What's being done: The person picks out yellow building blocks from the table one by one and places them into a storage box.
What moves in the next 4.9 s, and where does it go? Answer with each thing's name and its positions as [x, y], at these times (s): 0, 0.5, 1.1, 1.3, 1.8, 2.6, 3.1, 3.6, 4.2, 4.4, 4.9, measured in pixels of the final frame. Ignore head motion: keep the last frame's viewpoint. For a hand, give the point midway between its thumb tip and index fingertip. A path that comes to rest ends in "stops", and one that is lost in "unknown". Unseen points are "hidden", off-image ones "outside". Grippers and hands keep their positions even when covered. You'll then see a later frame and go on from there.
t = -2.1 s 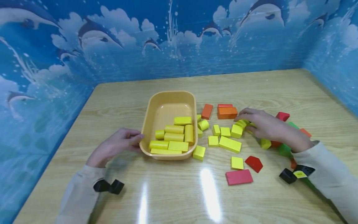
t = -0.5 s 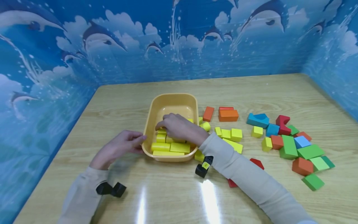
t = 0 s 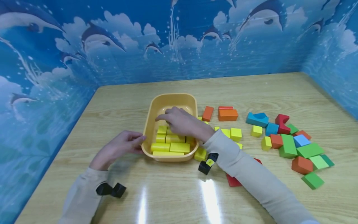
long yellow rectangular block: [239, 146] [239, 146] [239, 146] [228, 144] [228, 134] [157, 129] [154, 132] stops
right hand: [162, 121] [211, 112] [230, 140] [230, 148] [228, 138] [156, 126] [152, 134] [154, 130] [160, 126] [164, 112] [205, 107]

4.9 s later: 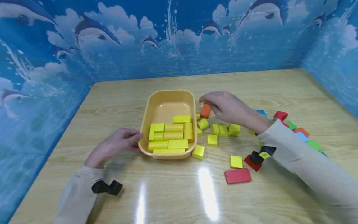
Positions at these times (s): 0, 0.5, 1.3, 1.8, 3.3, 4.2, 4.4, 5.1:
yellow cube block: [234, 129] [233, 127] [225, 116] [180, 108] [168, 120] stops
right hand: [203, 104] [226, 130] [218, 118] [175, 110] [166, 121] [199, 105] [229, 112] [265, 138]

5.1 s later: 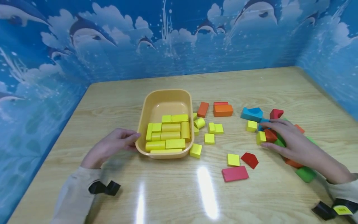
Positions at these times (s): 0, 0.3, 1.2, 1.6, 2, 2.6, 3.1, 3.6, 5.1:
yellow cube block: [251, 126] [251, 126] [240, 123] [201, 103] [160, 109] [152, 118] stops
small yellow block: [261, 138] [259, 130] [249, 123] [209, 102] [166, 107] [158, 116] [157, 119] stops
right hand: [261, 136] [258, 128] [243, 123] [203, 106] [161, 110] [154, 120] [156, 121] [153, 124] [193, 126]

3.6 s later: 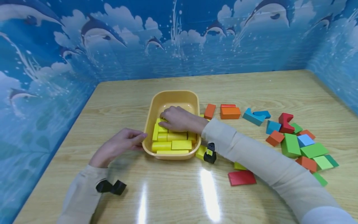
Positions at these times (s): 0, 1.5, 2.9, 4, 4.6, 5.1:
long yellow rectangular block: hidden [202, 126] [195, 101] [186, 108] stops
right hand: [160, 124] [200, 127] [190, 102] [181, 111] [184, 108] [197, 104]

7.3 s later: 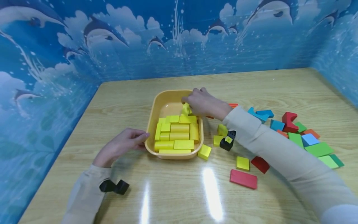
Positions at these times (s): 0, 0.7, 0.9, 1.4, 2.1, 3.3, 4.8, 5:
flat yellow square block: [228, 131] [228, 131] [228, 131] [228, 131] [230, 125] [176, 110] [179, 113] [179, 113]
right hand: [186, 105] [187, 110] [190, 102] [221, 122] [226, 123] [171, 114] [233, 166] [233, 165]

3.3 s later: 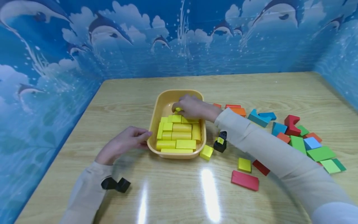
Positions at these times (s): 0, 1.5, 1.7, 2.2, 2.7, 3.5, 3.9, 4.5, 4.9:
flat yellow square block: [244, 165] [246, 163] [245, 163] [235, 138] [189, 101] [182, 108] stops
right hand: [174, 113] [236, 167] [236, 167] [228, 141] [183, 105] [180, 104] [197, 99] [221, 134] [221, 136]

